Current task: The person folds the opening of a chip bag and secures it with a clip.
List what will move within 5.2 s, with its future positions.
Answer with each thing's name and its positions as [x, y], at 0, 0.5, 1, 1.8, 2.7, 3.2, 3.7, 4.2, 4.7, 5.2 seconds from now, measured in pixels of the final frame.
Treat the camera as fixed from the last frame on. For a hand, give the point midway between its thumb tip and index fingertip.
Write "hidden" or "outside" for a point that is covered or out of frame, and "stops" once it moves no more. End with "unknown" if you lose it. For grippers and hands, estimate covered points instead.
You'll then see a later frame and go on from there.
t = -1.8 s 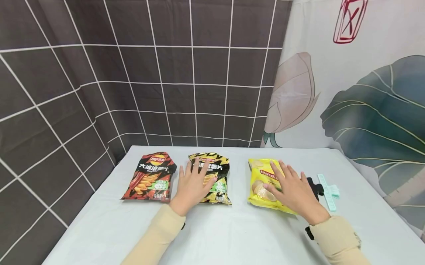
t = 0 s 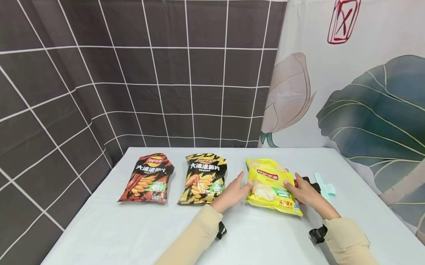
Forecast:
yellow Lay's chip bag: [270, 185] [270, 186] [271, 186] [270, 185] [267, 180] [260, 179] [248, 180] [239, 183] [232, 186] [228, 190]
left hand: [250, 176] [253, 178] [260, 183] [261, 185] [257, 183] [249, 183] [237, 185] [228, 189] [222, 192] [219, 197]
right hand: [294, 178] [292, 182] [289, 185] [291, 184] [287, 180] [281, 178] [269, 180] [259, 184] [251, 188] [246, 191]

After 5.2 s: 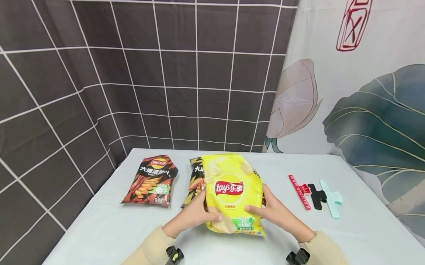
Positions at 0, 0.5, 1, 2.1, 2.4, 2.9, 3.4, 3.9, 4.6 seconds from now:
left hand: [224, 202] [224, 203] [224, 204] [217, 185] [215, 177] [216, 165] [219, 162] [228, 169] [239, 174]

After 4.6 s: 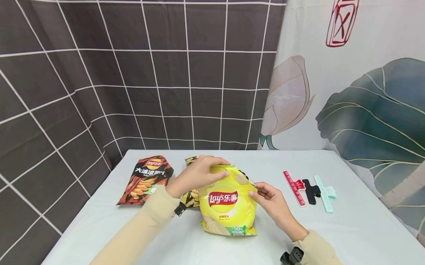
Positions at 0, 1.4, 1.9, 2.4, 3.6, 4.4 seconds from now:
left hand: [232, 171] [230, 169] [230, 168] [229, 171] [224, 176] [225, 177]

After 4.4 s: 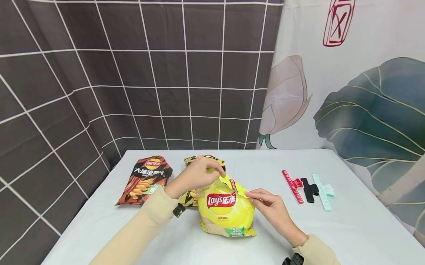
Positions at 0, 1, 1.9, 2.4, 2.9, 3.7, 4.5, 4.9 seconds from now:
right hand: [251, 197] [251, 198] [260, 191] [279, 179] [289, 177] [301, 179] [301, 185] [300, 184]

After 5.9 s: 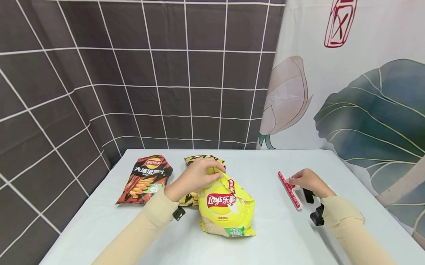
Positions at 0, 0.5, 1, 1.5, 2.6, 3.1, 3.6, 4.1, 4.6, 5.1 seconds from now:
red bag clip: [290, 189] [282, 184] [270, 182] [260, 182] [249, 185] [245, 184] [243, 185] [240, 186] [237, 187] [236, 188]
right hand: [294, 182] [284, 178] [272, 174] [262, 173] [252, 176] [249, 176] [247, 177] [243, 178] [239, 178] [238, 179]

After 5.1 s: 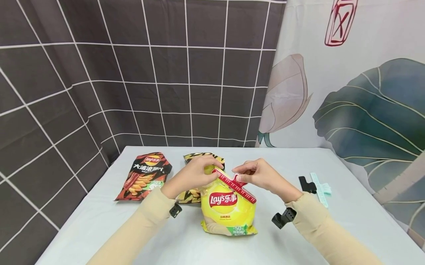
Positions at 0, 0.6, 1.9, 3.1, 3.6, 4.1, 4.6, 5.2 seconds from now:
yellow Lay's chip bag: [227, 201] [228, 202] [228, 202] [230, 200] [237, 197] [250, 185] [260, 177] [268, 176]
red bag clip: [236, 185] [237, 185] [237, 185] [239, 183] [247, 179] [260, 167] [268, 159] [272, 158]
left hand: [224, 173] [225, 170] [210, 172] [219, 187] [227, 182] [236, 177] [246, 174] [254, 172]
right hand: [238, 177] [239, 177] [242, 188] [247, 199] [255, 194] [268, 182] [277, 174] [282, 170]

